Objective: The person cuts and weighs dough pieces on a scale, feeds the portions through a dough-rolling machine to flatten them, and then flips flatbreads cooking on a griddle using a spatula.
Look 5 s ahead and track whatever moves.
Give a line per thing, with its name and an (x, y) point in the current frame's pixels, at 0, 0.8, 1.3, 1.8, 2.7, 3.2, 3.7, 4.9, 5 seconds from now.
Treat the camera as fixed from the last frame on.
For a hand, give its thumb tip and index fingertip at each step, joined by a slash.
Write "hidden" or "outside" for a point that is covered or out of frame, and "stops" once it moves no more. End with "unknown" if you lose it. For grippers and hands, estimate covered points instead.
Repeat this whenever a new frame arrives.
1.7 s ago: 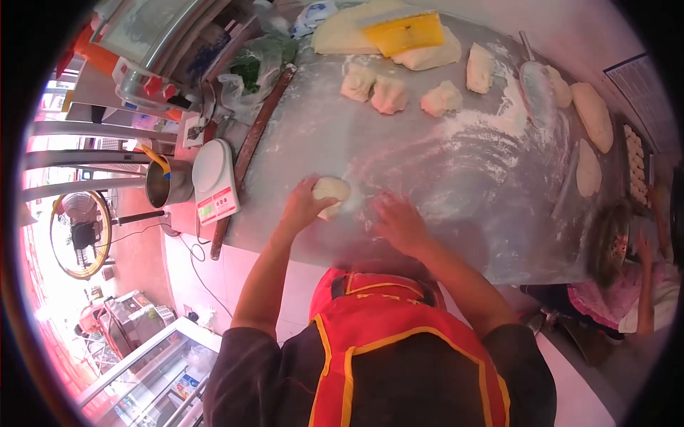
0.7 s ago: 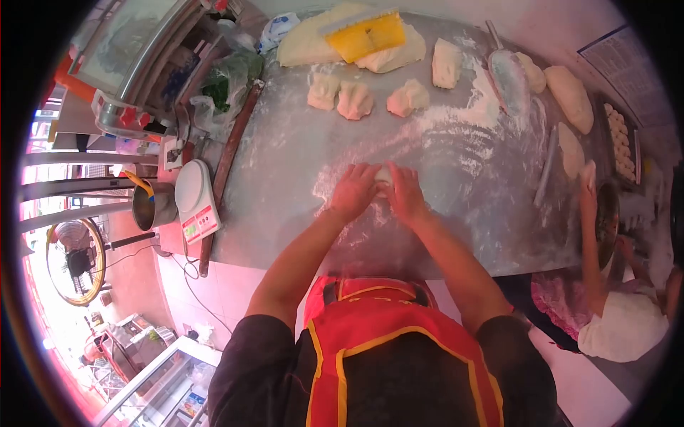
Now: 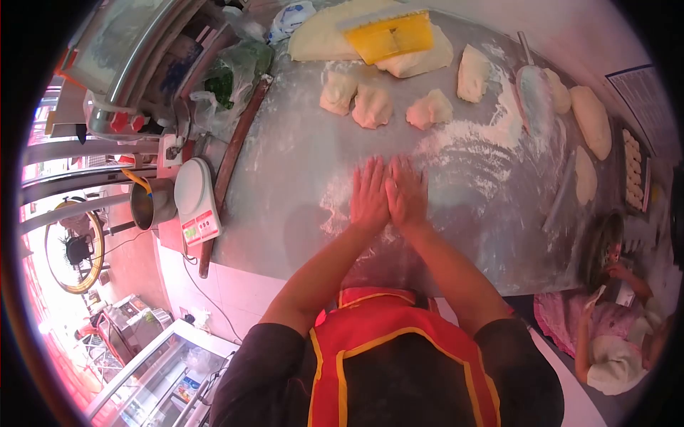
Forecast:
dough piece: (359, 205) (316, 200) stops
dough piece: (430, 110) (428, 110) (414, 187) (407, 201) (394, 224) stops
dough piece: (372, 106) (372, 106) (372, 106) (372, 106) (372, 104) (431, 151) (411, 172) (351, 152) (316, 142)
left hand: (392, 191)/(390, 164) (303, 206)/(294, 181) (409, 201)/(405, 177) (422, 165)/(419, 140) (370, 213)/(365, 202) (363, 204)/(362, 194) (404, 161)/(402, 142) (335, 146)/(327, 133) (300, 141)/(289, 122)
right hand: (390, 181)/(396, 158) (441, 112)/(435, 86) (426, 205)/(430, 181) (423, 164)/(438, 144) (370, 108)/(397, 94) (437, 171)/(438, 143) (415, 163)/(422, 139) (377, 150)/(392, 137) (342, 109)/(372, 93)

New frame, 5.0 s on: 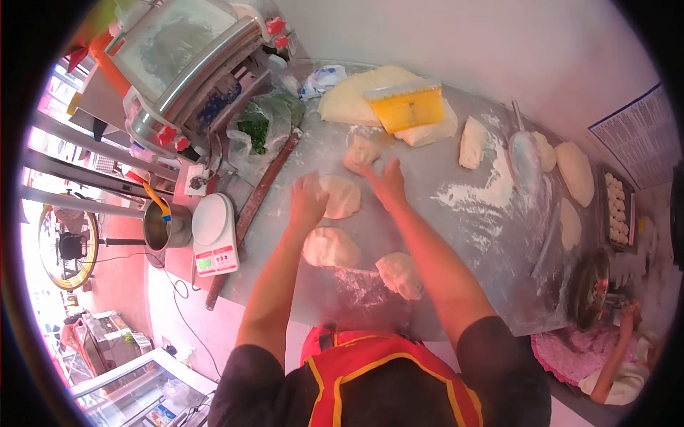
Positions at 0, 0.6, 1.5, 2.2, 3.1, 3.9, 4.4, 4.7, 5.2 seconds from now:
dough piece: (361, 154) (449, 195) (431, 214) (477, 236) (395, 229) (412, 193) (410, 203) (390, 184) (172, 43)
left hand: (327, 195)/(318, 176) (332, 234)/(329, 220) (419, 211)/(426, 192) (445, 238)/(449, 224) (390, 240)/(384, 224) (413, 196)/(409, 173) (403, 208)/(391, 196) (376, 177)/(374, 156) (173, 40)/(176, 24)
right hand: (365, 171)/(390, 159) (446, 200)/(453, 185) (436, 207)/(446, 192) (487, 248)/(495, 237) (399, 238)/(402, 212) (408, 199)/(423, 178) (420, 215)/(432, 203) (397, 203)/(407, 188) (180, 133)/(187, 117)

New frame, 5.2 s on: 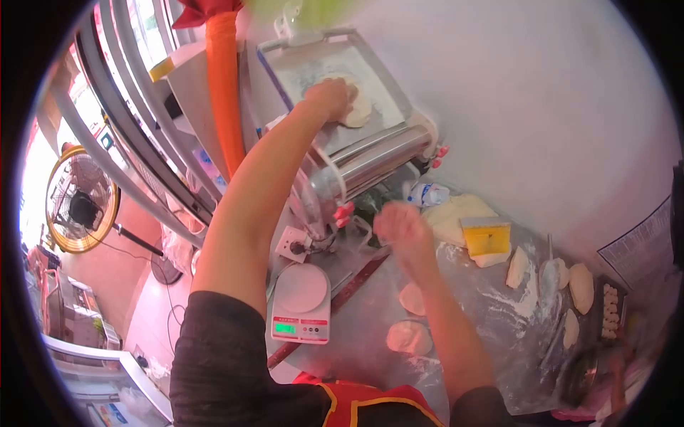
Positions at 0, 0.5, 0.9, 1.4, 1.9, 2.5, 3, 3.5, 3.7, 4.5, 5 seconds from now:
dough piece: (351, 105) (356, 125) (359, 125) (364, 127) (366, 129) (374, 134) (379, 184) (383, 188) (386, 192) (405, 209) (415, 220)
left hand: (352, 102)/(358, 85) (359, 127)/(362, 124) (357, 128)/(366, 127) (358, 134)/(368, 127) (360, 131)/(371, 122) (363, 136)/(372, 126) (364, 137)/(376, 130) (360, 137)/(369, 131) (359, 138)/(370, 132) (409, 256)/(407, 259) (379, 187)/(393, 178)
right hand: (384, 224)/(385, 209) (282, 253)/(290, 239) (289, 249)/(298, 242) (365, 223)/(361, 220) (395, 169)/(379, 165) (394, 170)/(384, 166) (391, 188)/(391, 183) (397, 206)/(399, 198) (400, 212)/(402, 203) (428, 237)/(426, 228) (443, 254)/(440, 241)

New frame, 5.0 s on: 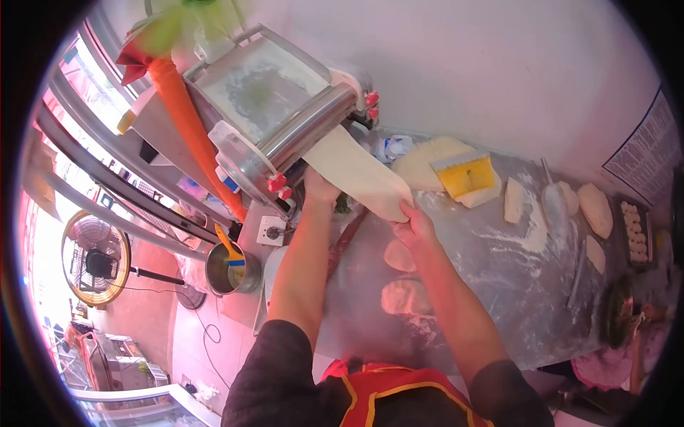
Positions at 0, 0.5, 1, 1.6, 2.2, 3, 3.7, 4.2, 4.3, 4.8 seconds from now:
dough piece: (400, 255) (400, 255) (400, 255) (400, 255) (399, 207) (279, 105) (282, 106) (294, 109) (293, 110) (311, 151)
dough piece: (357, 173) (366, 178) (476, 231) (449, 225) stops
left hand: (319, 153)/(331, 141) (311, 146)/(328, 135) (465, 224)/(462, 214) (396, 228)/(386, 228) (389, 200)/(386, 187) (275, 117)/(281, 106) (279, 117)/(280, 103) stops
right hand: (403, 200)/(400, 189) (413, 211)/(409, 200) (512, 245)/(512, 240) (457, 245)/(461, 235) (410, 214)/(416, 205) (330, 169)/(336, 159) (325, 139)/(313, 138) (328, 140)/(319, 141) (329, 137)/(318, 135) (330, 145)/(321, 143)

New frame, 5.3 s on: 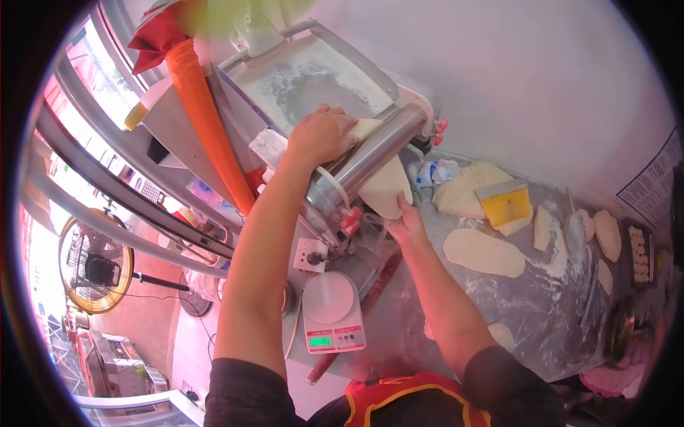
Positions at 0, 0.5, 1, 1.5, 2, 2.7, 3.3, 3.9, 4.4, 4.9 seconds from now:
dough piece: (429, 330) (429, 330) (429, 330) (429, 330) (429, 330) (429, 330) (441, 322) (400, 165) (334, 119) (333, 119)
dough piece: (386, 186) (390, 191) (396, 195) (417, 196) (421, 208) (478, 294) (466, 288) stops
left hand: (354, 137)/(355, 123) (352, 127)/(353, 123) (353, 120)/(351, 116) (428, 280)/(431, 271) (367, 178)/(383, 173) (455, 281)/(450, 276) (436, 326)/(425, 320) (381, 141)/(364, 124) (334, 132)/(337, 119) (331, 127)/(330, 112)
right hand: (402, 191)/(391, 185) (414, 205)/(404, 198) (432, 220)/(421, 213) (460, 221)/(449, 214) (476, 235)/(460, 229) (520, 295)/(515, 293) (465, 330)/(473, 319) (440, 199)/(443, 178) (501, 341)/(517, 328) (497, 349)/(508, 336)

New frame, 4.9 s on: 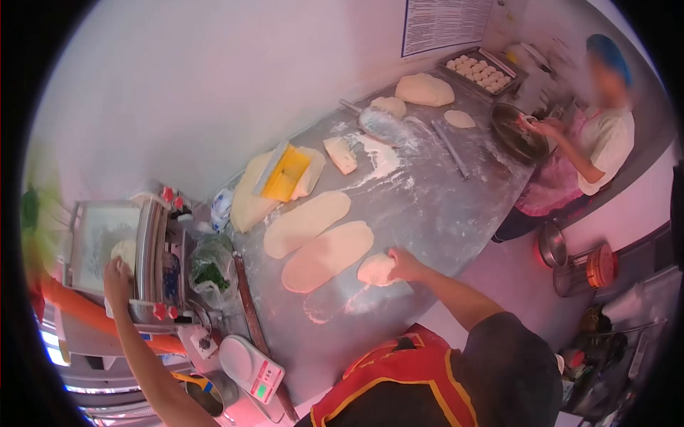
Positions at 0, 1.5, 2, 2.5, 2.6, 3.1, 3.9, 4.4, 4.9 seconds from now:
dough piece: (125, 256) (132, 257) (177, 271) (180, 268) (182, 267) (188, 258) (199, 263) (223, 264) (368, 288)
dough piece: (377, 270) (374, 199) stops
left hand: (122, 266)/(117, 257) (129, 270)/(123, 254) (128, 268)/(125, 256) (127, 267)/(126, 258) (126, 266)/(125, 257) (169, 284)/(170, 276) (164, 278)/(166, 259) (176, 279)/(180, 259) (316, 311)/(322, 300)
right hand: (389, 277)/(388, 258) (177, 255)/(172, 263) (185, 265)/(179, 267) (195, 267)/(191, 259) (199, 268)/(195, 259) (206, 262)/(200, 248) (229, 260)/(226, 242) (261, 259)/(255, 245) (401, 264)/(395, 256)

